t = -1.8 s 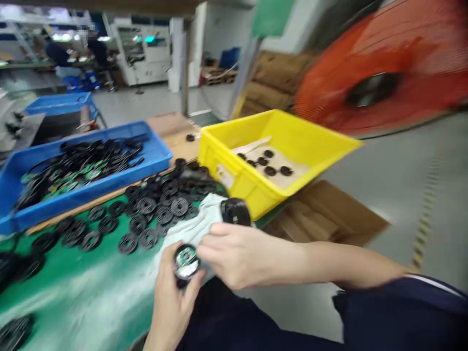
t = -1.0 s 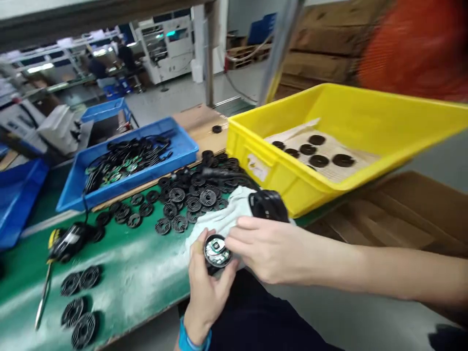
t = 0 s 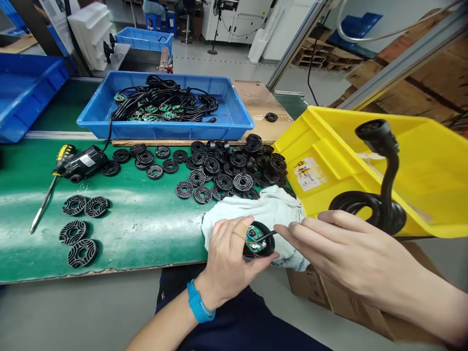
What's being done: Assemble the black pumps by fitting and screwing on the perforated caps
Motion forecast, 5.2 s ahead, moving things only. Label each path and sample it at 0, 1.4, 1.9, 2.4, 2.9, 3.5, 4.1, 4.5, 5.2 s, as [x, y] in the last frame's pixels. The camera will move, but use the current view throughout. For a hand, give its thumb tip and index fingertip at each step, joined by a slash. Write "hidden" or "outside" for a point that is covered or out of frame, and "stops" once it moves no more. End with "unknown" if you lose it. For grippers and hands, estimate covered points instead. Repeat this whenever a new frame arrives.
black pump with coiled power cord: [258, 241] hidden hidden [255, 238] [266, 248] [264, 249] [261, 245] [270, 248] [275, 248]
black perforated cap: [83, 253] [79, 256] [140, 233] [164, 233] [266, 238] [262, 240] [266, 234] stops
left hand: [280, 254]/[256, 219] [76, 270]/[83, 247] [145, 241]/[143, 232] [177, 236]/[164, 221] [284, 247]/[256, 219] [271, 240]/[252, 237] [291, 268]/[254, 194] [279, 255]/[273, 211] [277, 245]/[277, 217]

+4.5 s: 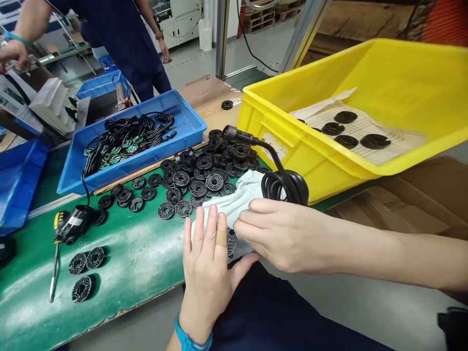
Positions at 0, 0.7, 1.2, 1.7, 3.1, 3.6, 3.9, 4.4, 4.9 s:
black pump with coiled power cord: [231, 250] [237, 248] [224, 249] [225, 245] [247, 210] [257, 209] [257, 234] [244, 237] [237, 228]
black perforated cap: [230, 242] [227, 241] [224, 240] [223, 235] hidden hidden [255, 233] [240, 233] [214, 228]
left hand: [251, 250]/[225, 214] [244, 242]/[232, 217] [234, 246]/[237, 218] [216, 233]/[231, 217] [240, 200]/[249, 205] [248, 213]/[259, 219] [259, 244]/[267, 210] [259, 245]/[247, 206] [236, 236]/[214, 207]
right hand: [243, 236]/[252, 241] [246, 245]/[246, 240] [245, 239]/[250, 243] [251, 235]/[237, 229] [253, 198]/[246, 198] [261, 200]/[253, 195] [261, 198]/[254, 192] [253, 197]/[244, 193] [247, 194]/[242, 193]

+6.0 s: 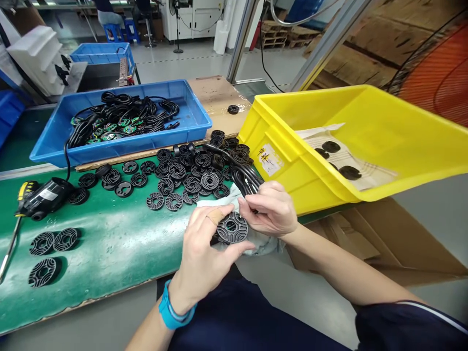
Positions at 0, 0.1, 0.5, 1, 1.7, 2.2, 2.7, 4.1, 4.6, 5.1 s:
black pump with coiled power cord: [234, 232] [234, 232] [233, 237] [232, 237] [236, 235] [244, 236] [235, 225] [243, 235] stops
black perforated cap: [232, 227] [232, 227] [232, 234] [232, 231] [237, 230] [237, 233] [210, 222] [241, 231] [239, 233] [240, 234]
left hand: [254, 242]/[237, 207] [251, 240]/[239, 207] [243, 244]/[243, 218] [248, 247]/[242, 215] [245, 240]/[247, 212] [246, 244]/[246, 216] [219, 236]/[200, 200] [256, 244]/[250, 210] [249, 238]/[255, 215] [249, 238]/[258, 224]
right hand: [237, 199]/[239, 200] [237, 199]/[239, 203] [236, 204]/[235, 211] [237, 205]/[234, 217] [269, 210]/[238, 212] [273, 206]/[267, 196] [255, 208]/[266, 198] [265, 221]/[263, 209] [255, 227]/[262, 213] [251, 221]/[256, 210]

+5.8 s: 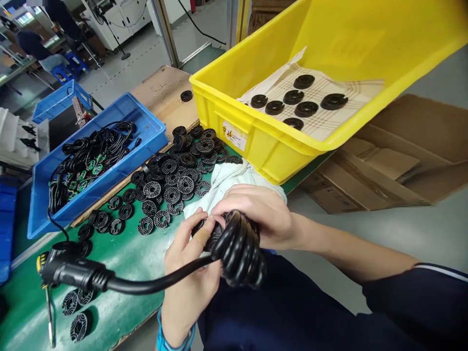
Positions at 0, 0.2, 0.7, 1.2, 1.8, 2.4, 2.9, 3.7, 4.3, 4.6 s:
black pump with coiled power cord: [210, 237] [203, 234] [201, 247] [201, 243] [199, 240] [208, 234] [204, 235] [203, 239] stops
black perforated cap: [208, 234] [198, 227] hidden hidden [198, 238] [206, 233] [205, 233] stops
yellow and black screwdriver: [48, 292] [48, 292] [48, 292] [48, 292] [48, 292] [48, 292] [39, 292] [29, 291] outside [170, 285]
left hand: [214, 243]/[218, 219] [217, 243]/[214, 218] [220, 243]/[211, 216] [219, 235]/[216, 222] [204, 236]/[198, 219] [203, 234]/[199, 219] [204, 206]/[203, 205] [41, 294]/[28, 302] outside [156, 322]/[159, 309]
right hand: [222, 227]/[210, 219] [220, 232]/[203, 225] [205, 234]/[188, 229] [196, 226]/[193, 226] [201, 233]/[186, 210] [209, 227]/[195, 206] [203, 234]/[192, 225] [205, 224]/[196, 220] [203, 228]/[191, 220] [203, 227]/[189, 221]

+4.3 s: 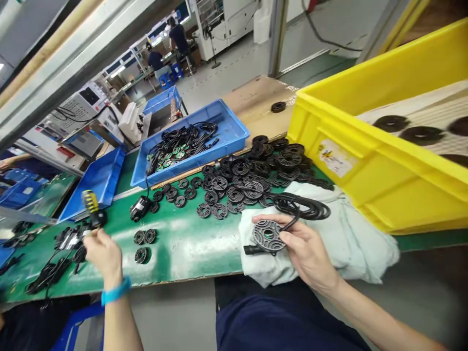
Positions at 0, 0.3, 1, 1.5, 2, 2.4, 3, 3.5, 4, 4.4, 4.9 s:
black pump with coiled power cord: [268, 240] [267, 238] [270, 237] [271, 239] [268, 239] [267, 239] [257, 233] [254, 234] [264, 239] [262, 239] [269, 239]
black perforated cap: [269, 235] [268, 234] [270, 232] [270, 236] [267, 235] [265, 236] [248, 227] [247, 227] [265, 237] [263, 237] [269, 237]
yellow and black screwdriver: [93, 210] [224, 259] [213, 251] [244, 239] [248, 232] [244, 236] [251, 248] [257, 245] [177, 234] [185, 243] [185, 243]
left hand: [101, 234]/[99, 233] [204, 279]/[209, 271] [197, 267]/[202, 258] [218, 260]/[224, 248] [227, 248]/[229, 237] [228, 252]/[231, 241] [231, 269]/[239, 249] [237, 268]/[246, 252] [179, 244]/[180, 243] [223, 244]/[207, 217] [290, 248]/[275, 219]
right hand: [271, 229]/[257, 219] [273, 228]/[256, 218] [278, 228]/[258, 218] [280, 230]/[264, 199] [274, 232]/[261, 205] [252, 253]/[251, 215] [247, 235]/[253, 225] [247, 236]/[252, 226] [252, 241]/[258, 223] [249, 242]/[254, 219] [257, 248]/[254, 208]

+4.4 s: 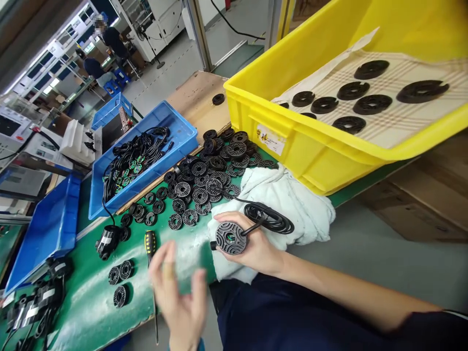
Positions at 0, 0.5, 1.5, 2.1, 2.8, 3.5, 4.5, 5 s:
black pump with coiled power cord: [230, 241] [234, 241] [233, 239] [234, 236] [237, 237] [239, 241] [239, 235] [230, 235]
black perforated cap: [231, 238] [234, 239] [232, 238] [185, 246] [207, 259] [234, 241] [238, 234] hidden
left hand: [193, 262]/[170, 239] [252, 246]/[233, 220] [244, 231]/[226, 217] [192, 243]/[180, 229] [228, 261]/[201, 244] [258, 247]/[227, 221] [252, 243]/[229, 212] [229, 243]/[217, 211]
right hand: [221, 246]/[219, 223] [228, 252]/[216, 211] [250, 206]/[222, 194] [251, 202]/[228, 188] [247, 203]/[227, 190] [254, 205]/[226, 191] [243, 205]/[218, 191] [228, 225]/[214, 198]

